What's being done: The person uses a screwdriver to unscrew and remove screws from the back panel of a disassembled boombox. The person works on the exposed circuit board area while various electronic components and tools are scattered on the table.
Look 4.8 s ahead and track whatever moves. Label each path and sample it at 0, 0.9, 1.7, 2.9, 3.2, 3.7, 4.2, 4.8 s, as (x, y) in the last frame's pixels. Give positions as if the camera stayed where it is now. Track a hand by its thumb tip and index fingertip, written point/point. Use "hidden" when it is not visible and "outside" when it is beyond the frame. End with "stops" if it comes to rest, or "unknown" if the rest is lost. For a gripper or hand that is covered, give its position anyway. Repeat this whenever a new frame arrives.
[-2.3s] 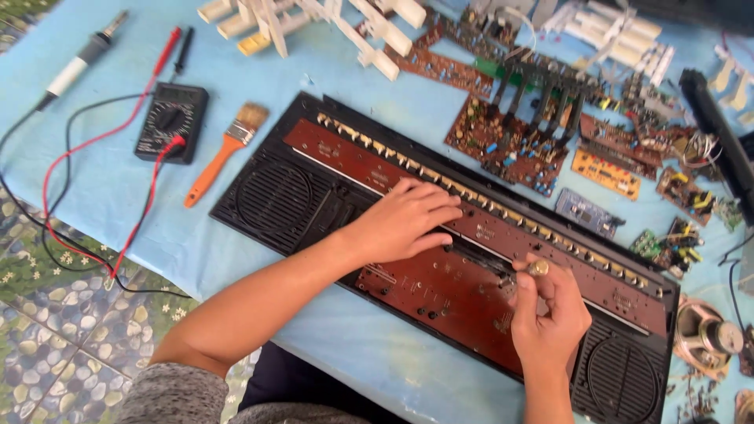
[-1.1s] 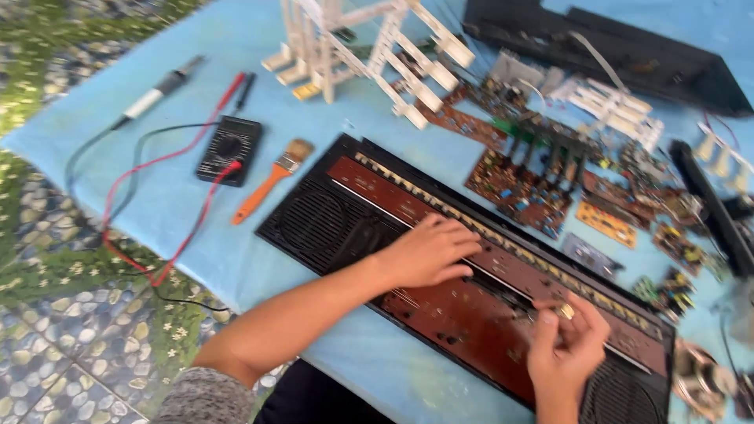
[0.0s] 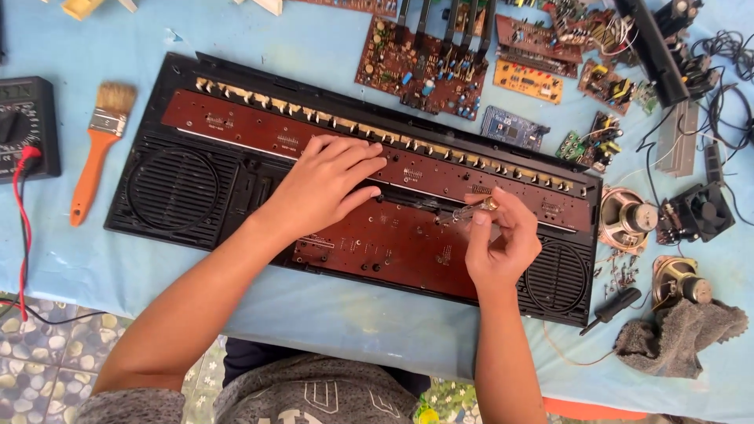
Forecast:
clear-handled screwdriver with gold cap: (471, 211) (509, 209) (498, 210) (471, 219) (501, 214) (499, 209) (485, 212) (487, 213)
right hand: (484, 209)/(497, 188) (516, 204)/(531, 188) (495, 212)/(503, 187) (460, 219)/(470, 214) (487, 211)/(501, 188) (508, 212)/(514, 191) (486, 215)/(497, 196) (485, 214)/(504, 198)

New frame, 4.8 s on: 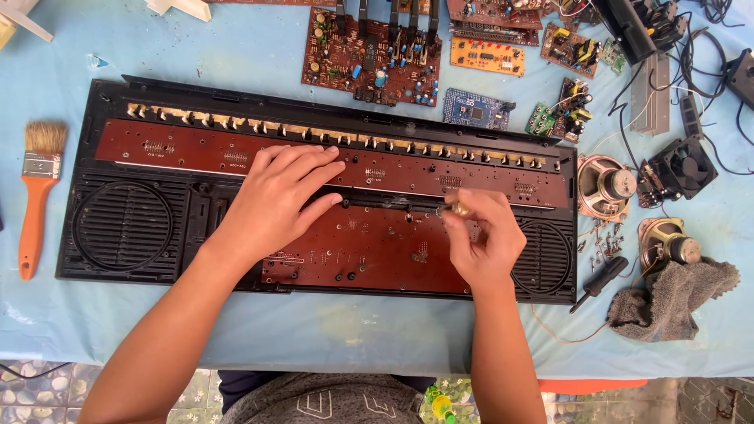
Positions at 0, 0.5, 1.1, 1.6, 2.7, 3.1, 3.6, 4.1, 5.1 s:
clear-handled screwdriver with gold cap: (451, 210) (464, 207) (469, 206) (464, 210) (456, 212) (440, 219) (451, 215) (480, 211) (465, 209)
right hand: (450, 211)/(467, 191) (460, 207)/(481, 195) (466, 200)/(490, 185) (464, 205)/(483, 189) (445, 208)/(456, 186) (431, 212)/(436, 207) (441, 214)/(443, 208) (468, 212)/(484, 201) (461, 214)/(474, 206)

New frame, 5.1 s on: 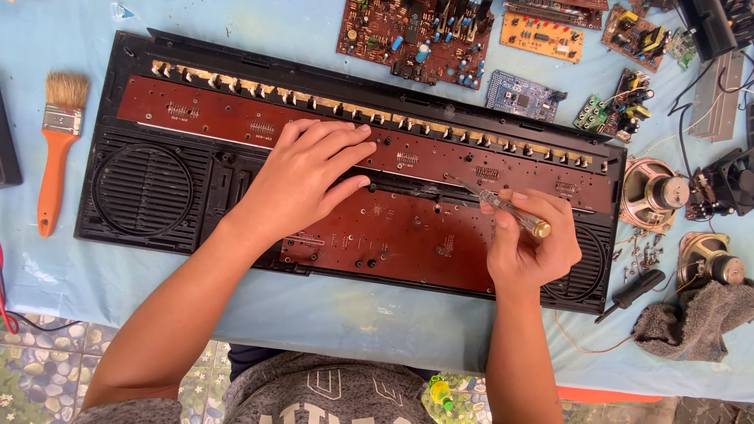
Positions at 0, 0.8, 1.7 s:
clear-handled screwdriver with gold cap: (504, 206) (501, 207) (493, 166)
right hand: (500, 211)/(514, 203) (496, 212)/(511, 200) (476, 165)/(505, 159)

